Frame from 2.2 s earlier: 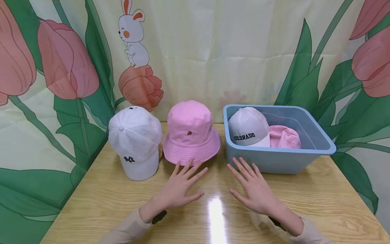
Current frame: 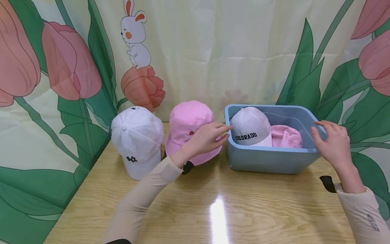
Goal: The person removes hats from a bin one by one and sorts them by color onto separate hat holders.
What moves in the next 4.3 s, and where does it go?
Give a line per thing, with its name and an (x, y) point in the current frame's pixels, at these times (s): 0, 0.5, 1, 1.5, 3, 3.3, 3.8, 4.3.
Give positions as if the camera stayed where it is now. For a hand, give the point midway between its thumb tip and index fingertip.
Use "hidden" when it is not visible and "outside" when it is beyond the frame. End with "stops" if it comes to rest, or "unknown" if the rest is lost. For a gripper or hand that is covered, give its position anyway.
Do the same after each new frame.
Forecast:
left hand: (233, 133) (245, 115) (256, 114) (258, 115) (255, 114) (256, 115) (265, 122) (263, 124)
right hand: (319, 126) (311, 124) (310, 125) unknown

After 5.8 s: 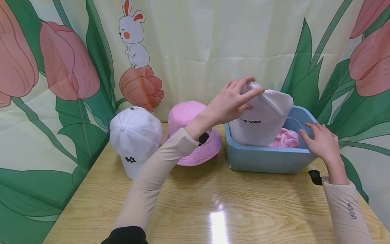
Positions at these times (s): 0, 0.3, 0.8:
white COLORADO baseball cap: (260, 117) (255, 111) (225, 108)
left hand: (261, 99) (252, 89) (220, 86)

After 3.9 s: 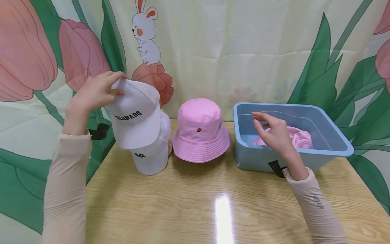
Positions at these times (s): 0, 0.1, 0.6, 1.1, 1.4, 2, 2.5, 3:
white COLORADO baseball cap: (135, 113) (135, 114) (140, 127) (140, 139) (140, 139) (141, 138) (139, 136) (139, 134)
left hand: (126, 86) (123, 84) (130, 94) (132, 113) (132, 113) (127, 104) (120, 101) (119, 112)
right hand: (256, 118) (254, 121) (229, 121) (190, 130) (177, 125) (161, 118) stops

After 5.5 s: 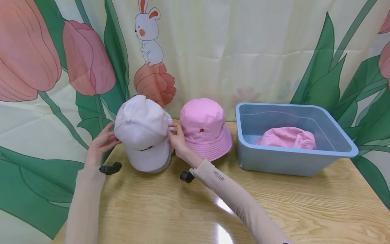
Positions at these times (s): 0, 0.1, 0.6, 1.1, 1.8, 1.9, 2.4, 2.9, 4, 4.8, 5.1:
left hand: (121, 126) (120, 124) (124, 127) (124, 129) (125, 116) (126, 116) (124, 115) (123, 115) (121, 111) (139, 114) (173, 116)
right hand: (169, 128) (169, 127) (170, 129) (170, 130) (160, 114) (161, 115) (161, 115) (163, 116) (165, 115) (235, 124) (282, 128)

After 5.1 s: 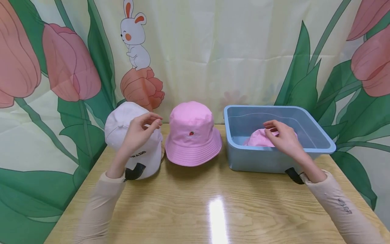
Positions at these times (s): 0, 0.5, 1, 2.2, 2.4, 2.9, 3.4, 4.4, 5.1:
plain pink bucket hat: (263, 138) (263, 138) (263, 138) (263, 138) (263, 138) (263, 138) (287, 134) (291, 120) (284, 109)
left hand: (162, 120) (216, 120) (253, 115) (293, 135) (296, 138) (297, 137) (299, 137) (296, 110) (289, 80)
right hand: (267, 128) (316, 130) (320, 122) (319, 122) (319, 123) (318, 123) stops

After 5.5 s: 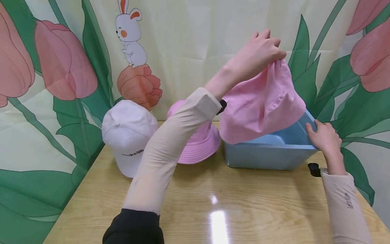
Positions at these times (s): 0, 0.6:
plain pink bucket hat: (262, 105) (225, 96)
left hand: (279, 60) (233, 45)

